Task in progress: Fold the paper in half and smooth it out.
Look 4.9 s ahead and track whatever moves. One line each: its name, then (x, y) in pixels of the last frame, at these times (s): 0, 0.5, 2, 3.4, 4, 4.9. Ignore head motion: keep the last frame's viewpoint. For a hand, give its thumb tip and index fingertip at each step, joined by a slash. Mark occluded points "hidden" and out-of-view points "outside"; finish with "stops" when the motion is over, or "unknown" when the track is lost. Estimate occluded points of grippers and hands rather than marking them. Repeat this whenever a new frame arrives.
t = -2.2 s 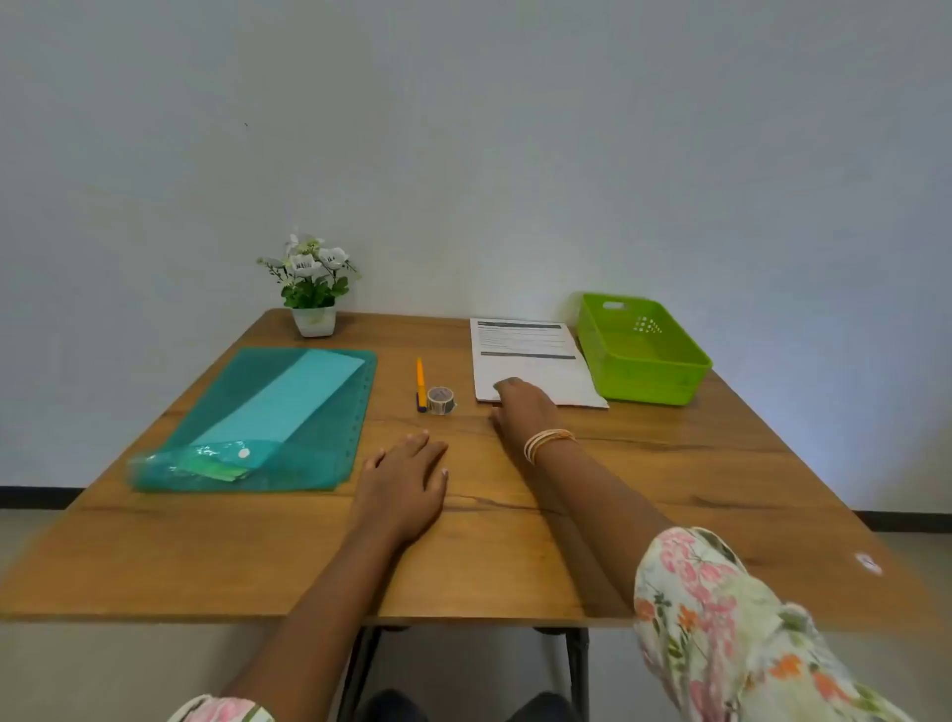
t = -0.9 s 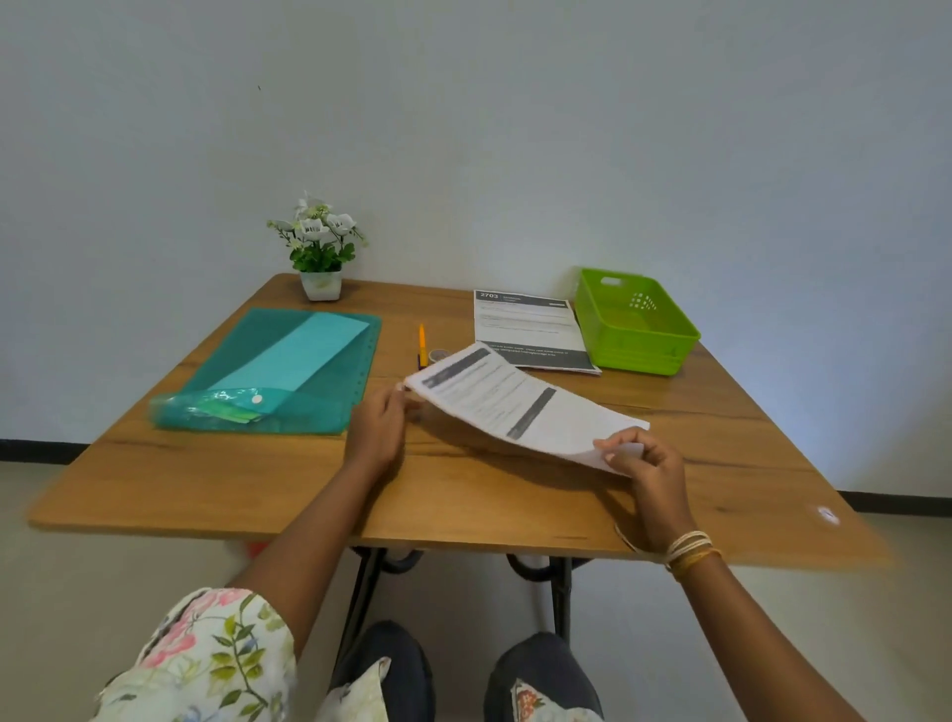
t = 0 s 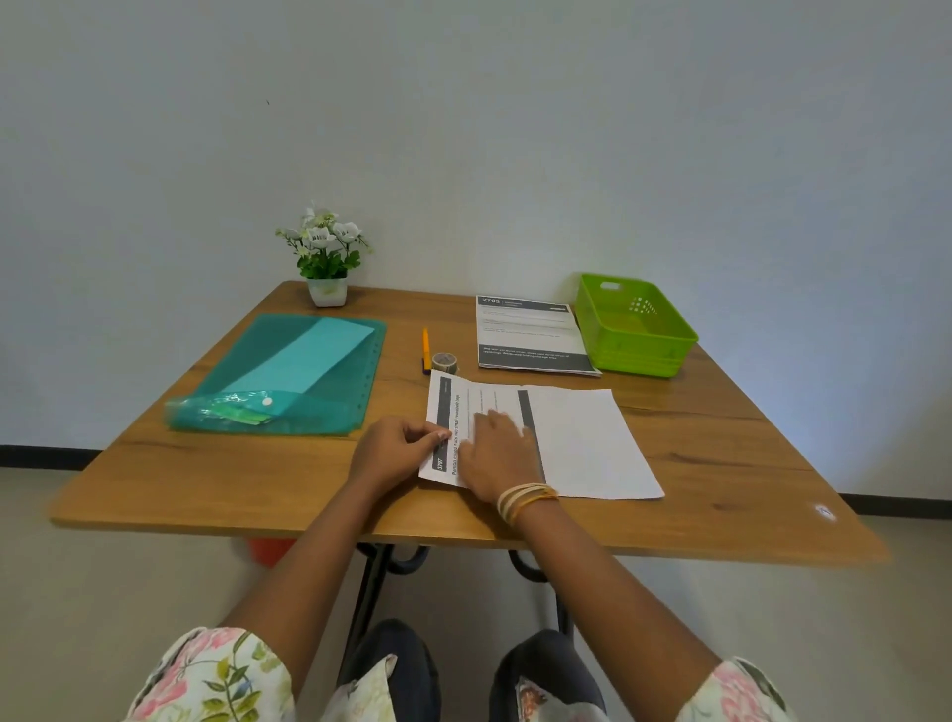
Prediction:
printed white paper sheet: (538, 438) (536, 437) (564, 444) (553, 440) (546, 433) (553, 429)
left hand: (446, 431)/(450, 434) (441, 431)/(446, 432) (465, 429)/(467, 403) (497, 434)/(488, 393) (506, 448)/(514, 424) (492, 444)/(508, 409)
right hand: (462, 436)/(477, 419) (541, 440)/(567, 414) (472, 474)/(507, 438) (540, 456)/(563, 425) (504, 471)/(532, 441) (519, 468)/(536, 433)

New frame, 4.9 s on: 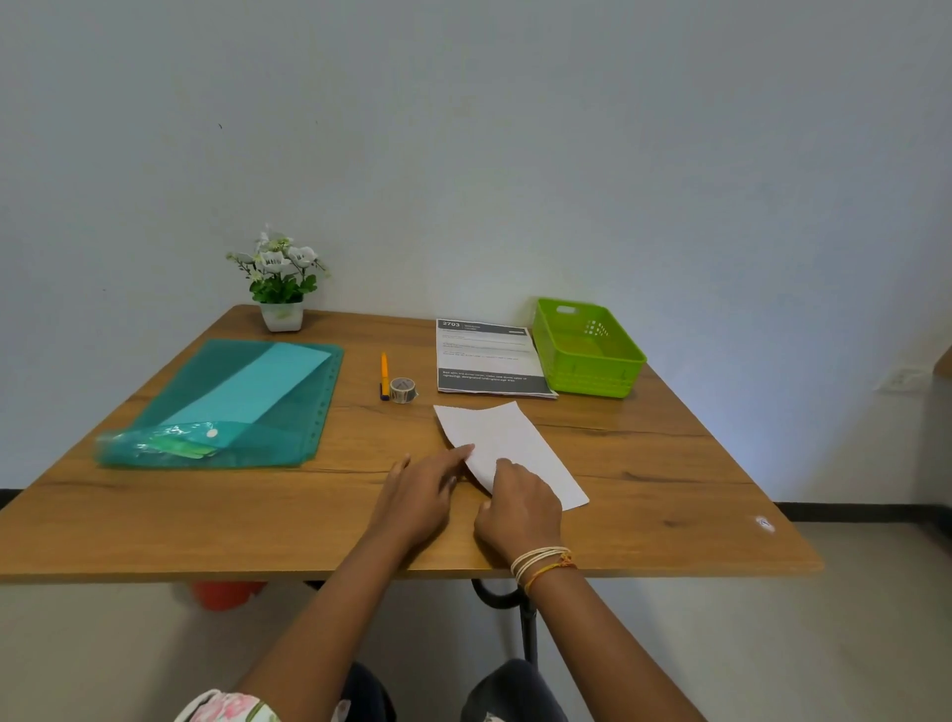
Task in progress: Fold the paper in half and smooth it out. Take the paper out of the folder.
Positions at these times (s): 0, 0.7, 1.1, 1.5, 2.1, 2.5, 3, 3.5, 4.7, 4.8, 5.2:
printed white paper sheet: (512, 453) (480, 463) (489, 467) (483, 462) (487, 469) (505, 448) stops
teal plastic folder: (236, 402) (236, 402) (236, 402) (236, 402) (236, 402) (236, 402) (236, 402) (201, 399) (262, 422) (264, 422) (265, 415)
left hand: (451, 469)/(467, 434) (468, 471)/(459, 412) (468, 473)/(470, 454) (462, 471)/(469, 441) (463, 475)/(464, 443) (453, 465)/(448, 442) (333, 466)/(341, 453) (277, 482)/(293, 485) (245, 461)/(239, 443) (240, 459)/(239, 444) (220, 467)/(230, 472)
right hand: (479, 493)/(495, 457) (519, 474)/(522, 449) (541, 459)/(524, 441) (477, 464)/(479, 432) (509, 469)/(539, 438) (489, 461)/(521, 436) (381, 448)/(373, 424) (232, 452)/(253, 437) (392, 482)/(377, 459) (389, 483)/(375, 460) (352, 488)/(331, 464)

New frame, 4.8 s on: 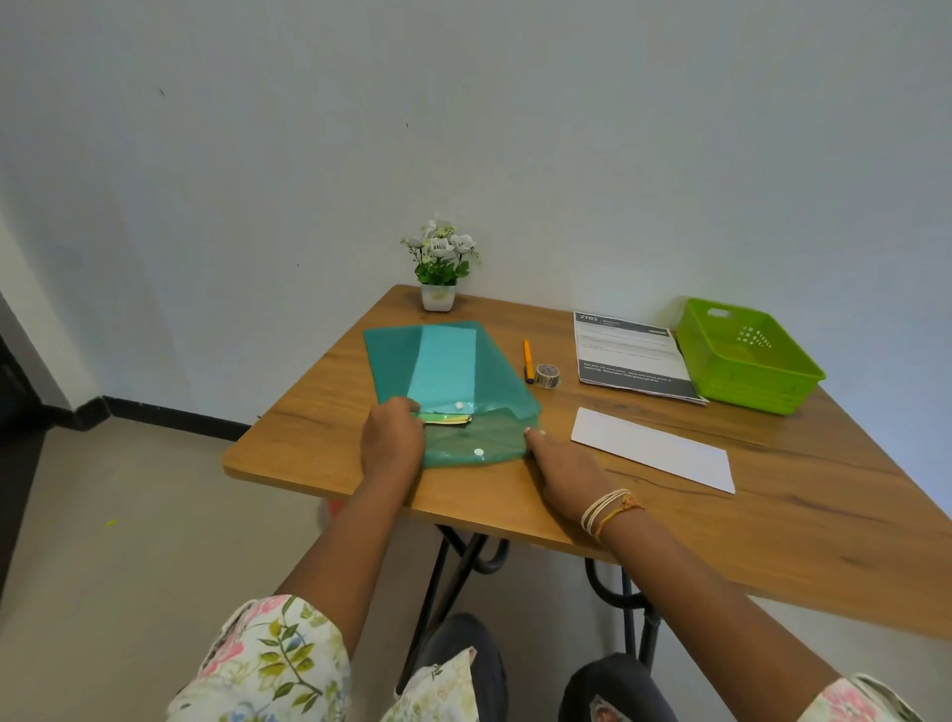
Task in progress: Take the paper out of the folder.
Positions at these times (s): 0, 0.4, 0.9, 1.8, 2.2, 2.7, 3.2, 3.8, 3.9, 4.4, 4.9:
teal plastic folder: (445, 387) (449, 381) (454, 386) (453, 384) (453, 385) (453, 385) (446, 390) (456, 371) (455, 372) (456, 375) (431, 375)
long white envelope: hidden hidden hidden hidden hidden (450, 369) (489, 383) (622, 322) (624, 320) (617, 328) (572, 343)
left hand: (413, 417)/(412, 404) (400, 421)/(408, 426) (438, 425)/(423, 395) (443, 422)/(422, 382) (442, 423)/(422, 383) (441, 423)/(425, 388) (430, 423)/(426, 420) (465, 439)/(476, 390) (476, 436)/(489, 378) (509, 438)/(490, 399) (495, 391)/(482, 381)
right hand: (540, 460)/(527, 437) (508, 458)/(488, 434) (505, 441)/(494, 439) (443, 412)/(456, 399) (462, 401)/(458, 409) (470, 397)/(466, 394) (542, 379)/(531, 374) (719, 300)/(707, 293) (724, 303)/(714, 294) (720, 319)/(719, 308) (653, 342)/(648, 325)

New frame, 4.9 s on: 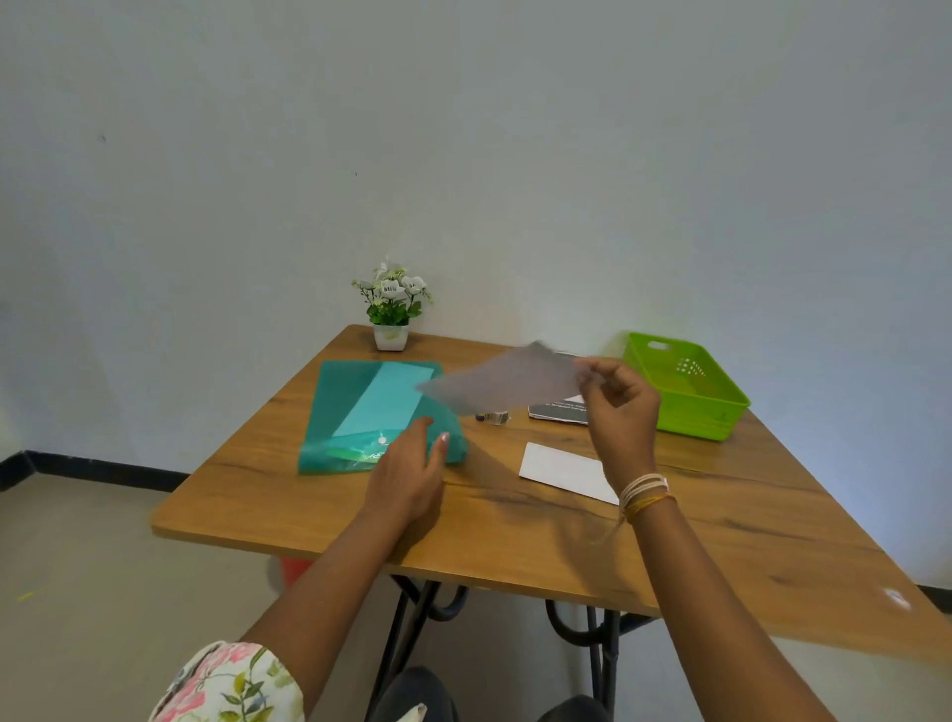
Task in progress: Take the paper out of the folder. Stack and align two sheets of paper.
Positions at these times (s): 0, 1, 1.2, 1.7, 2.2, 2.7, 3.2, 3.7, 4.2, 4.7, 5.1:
printed white paper sheet: (588, 475) (588, 475) (590, 471) (609, 492) (652, 486) (662, 519) (643, 522) (627, 527) (604, 507) (590, 500) hidden
long white envelope: (509, 381) (483, 460) (478, 455) (488, 454) (562, 457) (555, 429) (563, 438) (571, 434) (562, 437) (563, 442) (569, 444)
left hand: (440, 429)/(429, 419) (545, 523)/(510, 463) (537, 521)/(505, 462) (542, 507)/(543, 499) (594, 505)/(591, 511) (586, 476)/(586, 466) (591, 475)/(586, 467) (588, 470)/(586, 464) (586, 471)/(581, 466) (583, 473)/(580, 469) (589, 476)/(591, 476)
right hand: (584, 377)/(577, 363) (584, 482)/(557, 479) (582, 468)/(596, 446) (585, 483)/(614, 472) (637, 472)/(646, 473) (649, 527)/(656, 516) (637, 531)/(631, 539) (630, 526)/(650, 531) (604, 485)/(611, 485) (597, 500)/(604, 489) (606, 492)/(600, 483)

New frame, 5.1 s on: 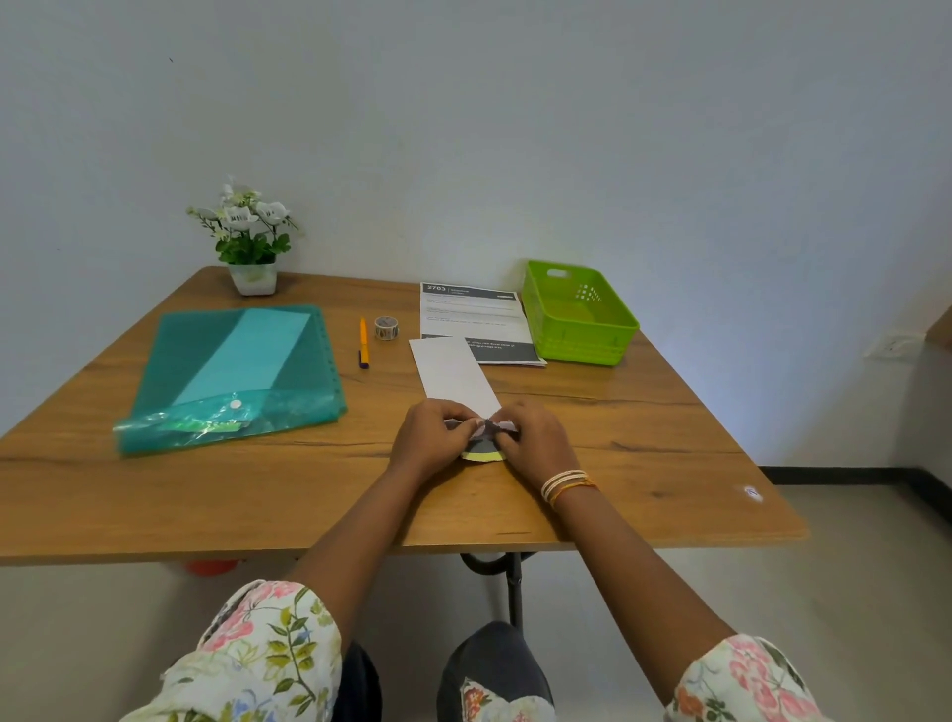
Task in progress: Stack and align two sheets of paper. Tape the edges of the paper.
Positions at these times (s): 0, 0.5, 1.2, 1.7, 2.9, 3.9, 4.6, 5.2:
long white envelope: (457, 387) (463, 393) (456, 398) (450, 398) (463, 385) (449, 414) stops
small patterned tape roll: (385, 327) (385, 327) (385, 327) (385, 327) (385, 327) (385, 327) (376, 315) (437, 392)
left hand: (478, 418)/(481, 418) (495, 449)/(486, 432) (474, 454)/(484, 431) (455, 475)/(458, 431) (389, 402)/(393, 389) (423, 414)/(410, 383) (423, 413)/(411, 382) (409, 411)/(409, 405)
right hand: (497, 432)/(491, 424) (507, 446)/(502, 434) (494, 453)/(492, 445) (506, 453)/(503, 442) (505, 397)/(505, 390) (459, 400)/(461, 405) (388, 327)/(384, 317) (453, 421)/(452, 406)

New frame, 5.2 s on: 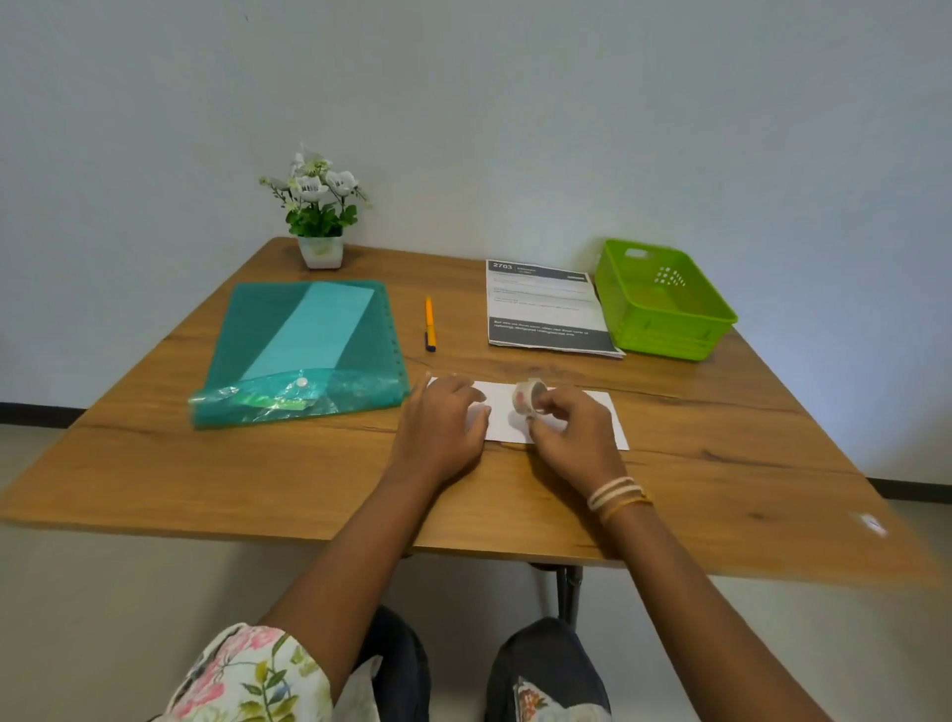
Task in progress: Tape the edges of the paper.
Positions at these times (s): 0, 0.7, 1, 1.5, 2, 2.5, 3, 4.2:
small patterned tape roll: (530, 397) (542, 431) (544, 443) (544, 435) (510, 350) (498, 355) stops
small stamp-like tape piece: hidden (552, 424) (552, 433) (594, 425) (590, 423) (584, 421) (595, 416) (602, 404)
left hand: (484, 407)/(482, 399) (548, 441)/(541, 421) (553, 455)/(547, 434) (542, 450)/(535, 416) (515, 359)/(510, 349) (497, 363)/(497, 345) (583, 423)/(593, 396) (571, 415)/(570, 388)
right hand: (531, 420)/(530, 404) (555, 438)/(564, 427) (557, 442)/(556, 432) (603, 423)/(603, 425) (599, 423)/(598, 425) (593, 418)/(592, 424) (603, 414)/(601, 417) (612, 409)/(608, 405)

